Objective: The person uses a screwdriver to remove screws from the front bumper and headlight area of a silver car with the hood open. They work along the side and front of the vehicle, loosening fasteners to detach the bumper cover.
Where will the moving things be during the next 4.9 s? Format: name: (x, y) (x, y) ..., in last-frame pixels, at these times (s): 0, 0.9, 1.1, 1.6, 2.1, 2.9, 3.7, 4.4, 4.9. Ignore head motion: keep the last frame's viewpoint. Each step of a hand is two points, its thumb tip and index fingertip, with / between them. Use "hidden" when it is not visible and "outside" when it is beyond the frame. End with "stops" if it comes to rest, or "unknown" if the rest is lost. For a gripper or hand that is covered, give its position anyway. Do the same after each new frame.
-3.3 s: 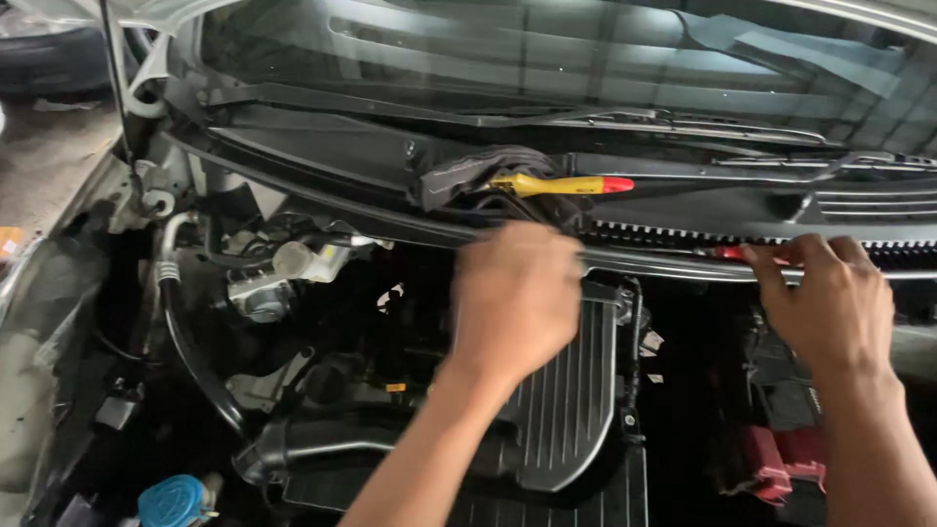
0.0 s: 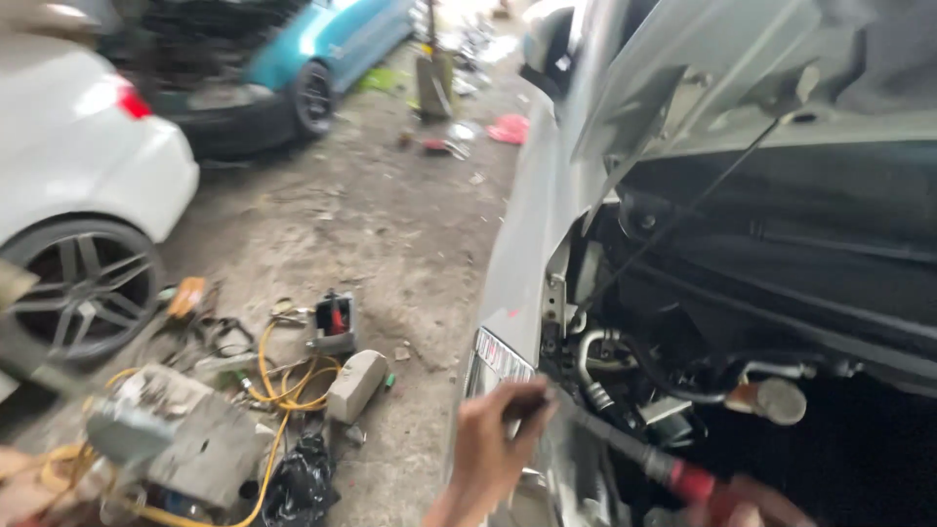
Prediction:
red and black screwdriver: hidden (582, 228) (567, 218) (552, 194) (548, 192) (548, 201) (546, 190) (549, 196) (540, 198)
left hand: (555, 409)/(547, 388) (553, 276)/(548, 262) (551, 272)/(545, 259) (556, 262)/(550, 254) (555, 265)/(551, 257) (548, 274)/(552, 259) (546, 278)/(552, 260) (548, 270)/(551, 252) (547, 267)/(549, 250)

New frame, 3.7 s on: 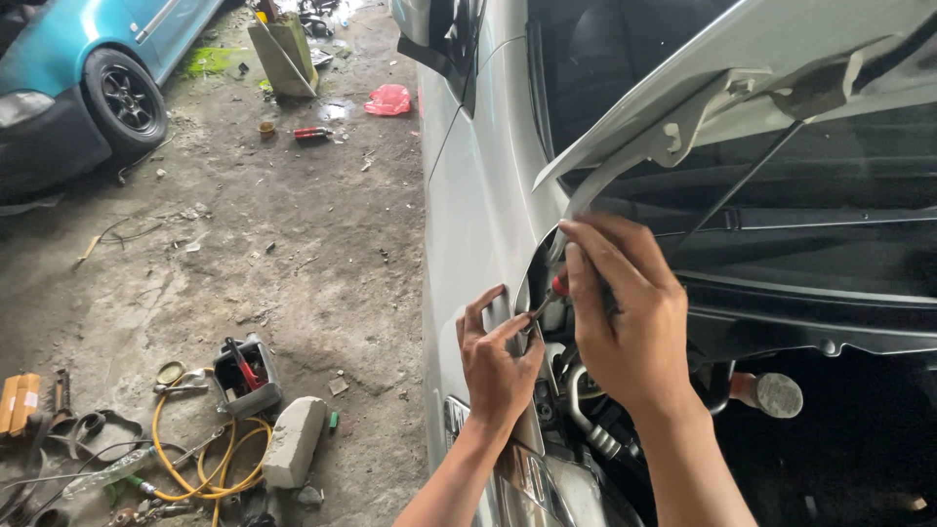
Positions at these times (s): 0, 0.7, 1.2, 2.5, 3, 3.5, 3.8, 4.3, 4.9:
red and black screwdriver: (561, 284) (568, 293) (556, 298) (559, 302) (566, 296) (565, 301) (571, 305) (567, 314) (653, 421)
left hand: (533, 340)/(536, 317) (535, 333)/(533, 309) (535, 331)/(531, 308) (536, 332)/(534, 308) (534, 330)/(532, 309) (536, 332)/(533, 312) (533, 332)/(537, 311) (535, 332)/(534, 310) (570, 429)/(558, 421)
right hand: (572, 252)/(560, 228) (577, 271)/(572, 237) (571, 278)/(556, 241) (555, 292)/(553, 257) (579, 285)/(578, 247) (579, 293)/(577, 247) (586, 298)/(580, 244) (580, 307)/(586, 250) (684, 412)/(703, 376)

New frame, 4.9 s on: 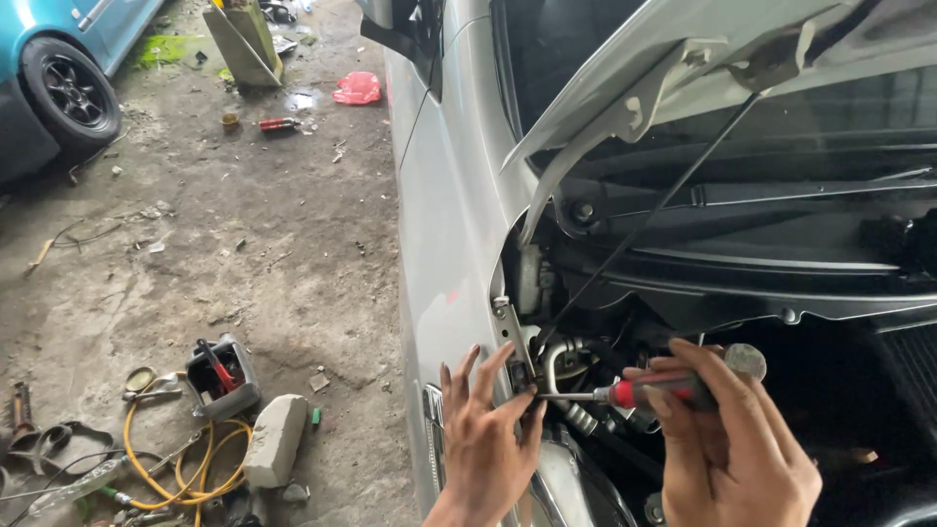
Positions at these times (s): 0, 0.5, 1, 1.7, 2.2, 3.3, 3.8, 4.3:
red and black screwdriver: (624, 394) (606, 390) (602, 387) (592, 384) (594, 394) (588, 390) (580, 403) (574, 403)
left hand: (548, 408)/(536, 401) (532, 404)/(528, 396) stops
right hand: (653, 383)/(670, 346) (629, 384)/(647, 351) (632, 383)/(656, 344) (608, 381)/(620, 337) (623, 395)/(621, 343) (615, 406)/(609, 349) (581, 406)/(601, 366) (593, 420)/(587, 366)

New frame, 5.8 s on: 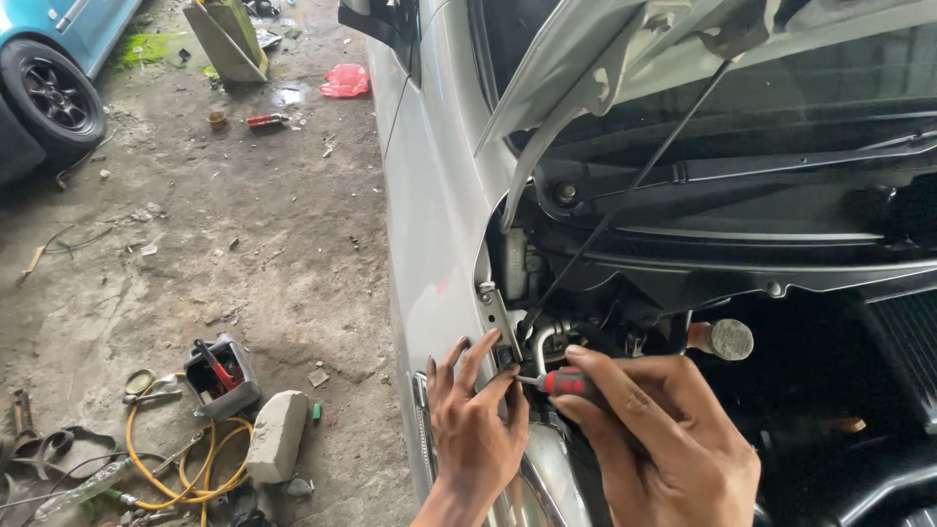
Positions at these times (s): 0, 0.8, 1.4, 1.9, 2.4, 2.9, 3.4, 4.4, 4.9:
red and black screwdriver: (555, 382) (564, 373) (555, 409) (648, 520) outside outside outside outside outside
left hand: (521, 388)/(520, 369) (524, 392)/(520, 373) (516, 392)/(517, 375) (541, 422)/(540, 411) outside outside outside outside outside
right hand: (565, 389)/(575, 344) (580, 380)/(583, 326) (554, 419)/(578, 352) outside/(711, 494) outside outside outside outside outside

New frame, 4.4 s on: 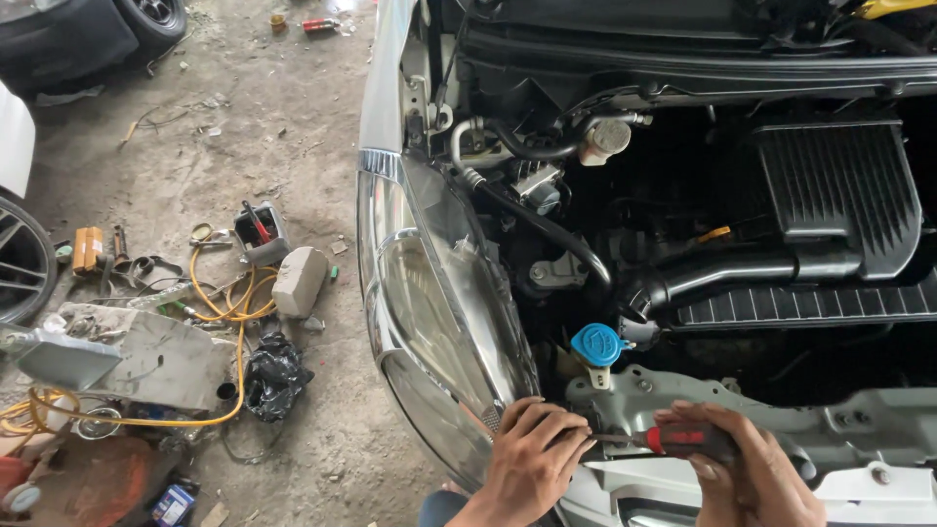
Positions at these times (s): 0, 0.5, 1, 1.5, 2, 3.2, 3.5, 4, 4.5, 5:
red and black screwdriver: (657, 438) (631, 436) (659, 455) (664, 459) (673, 470) (692, 482) (710, 480) (791, 385) (763, 350) (746, 360)
left hand: (594, 434)/(589, 432) (597, 437)/(588, 439) (607, 454)/(606, 446) (618, 459)/(614, 446) (617, 457)/(615, 441) (618, 461)/(615, 443) (625, 462)/(619, 447) (683, 392)/(679, 388) (668, 381)/(655, 390) (664, 384)/(653, 391)
right hand: (696, 439)/(685, 407) (659, 432)/(657, 390) (663, 442)/(676, 406) (677, 451)/(653, 409) (679, 459)/(670, 422) (692, 484)/(685, 445) (721, 480)/(720, 430) (800, 389)/(810, 339) (778, 353)/(781, 312) (749, 351)/(754, 311)

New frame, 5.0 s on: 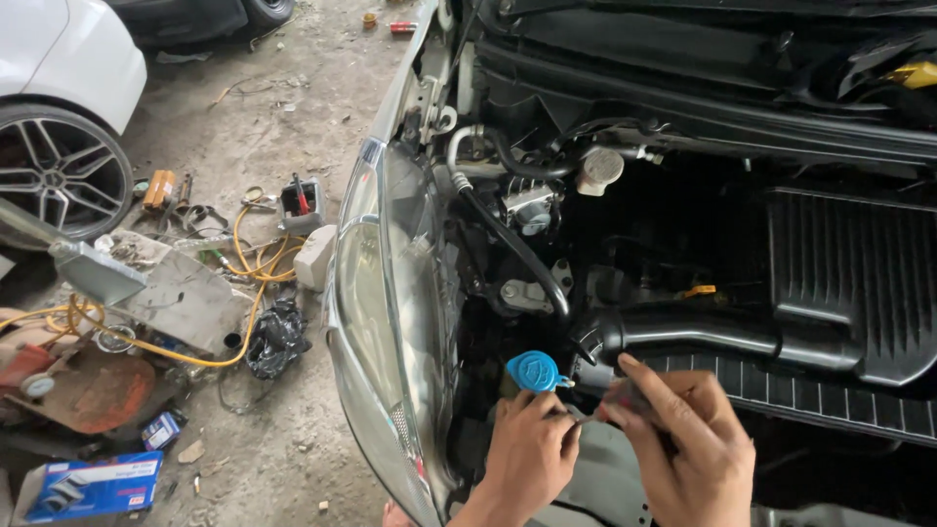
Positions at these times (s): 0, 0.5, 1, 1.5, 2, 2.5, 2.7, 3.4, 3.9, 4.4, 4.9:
red and black screwdriver: (608, 411) (615, 404) (620, 410) (613, 423) (620, 412) (617, 423) (622, 421) (623, 446) (605, 448) (612, 444) (607, 458)
left hand: (578, 429)/(567, 434) (575, 440)/(569, 439) (578, 447)/(570, 429) (585, 442)/(570, 425) (585, 442)/(574, 426) (584, 444)/(574, 428) (584, 444)/(573, 431) (582, 447)/(574, 436) (573, 449)/(569, 454) stops
right hand: (618, 403)/(627, 360) (634, 396)/(637, 360) (641, 404)/(629, 365) (619, 414)/(620, 378) (645, 412)/(633, 365) (621, 410)/(625, 373) (641, 410)/(630, 365) (648, 440)/(638, 383) (619, 422)/(617, 386) (621, 402)/(625, 375) (615, 434)/(631, 382)

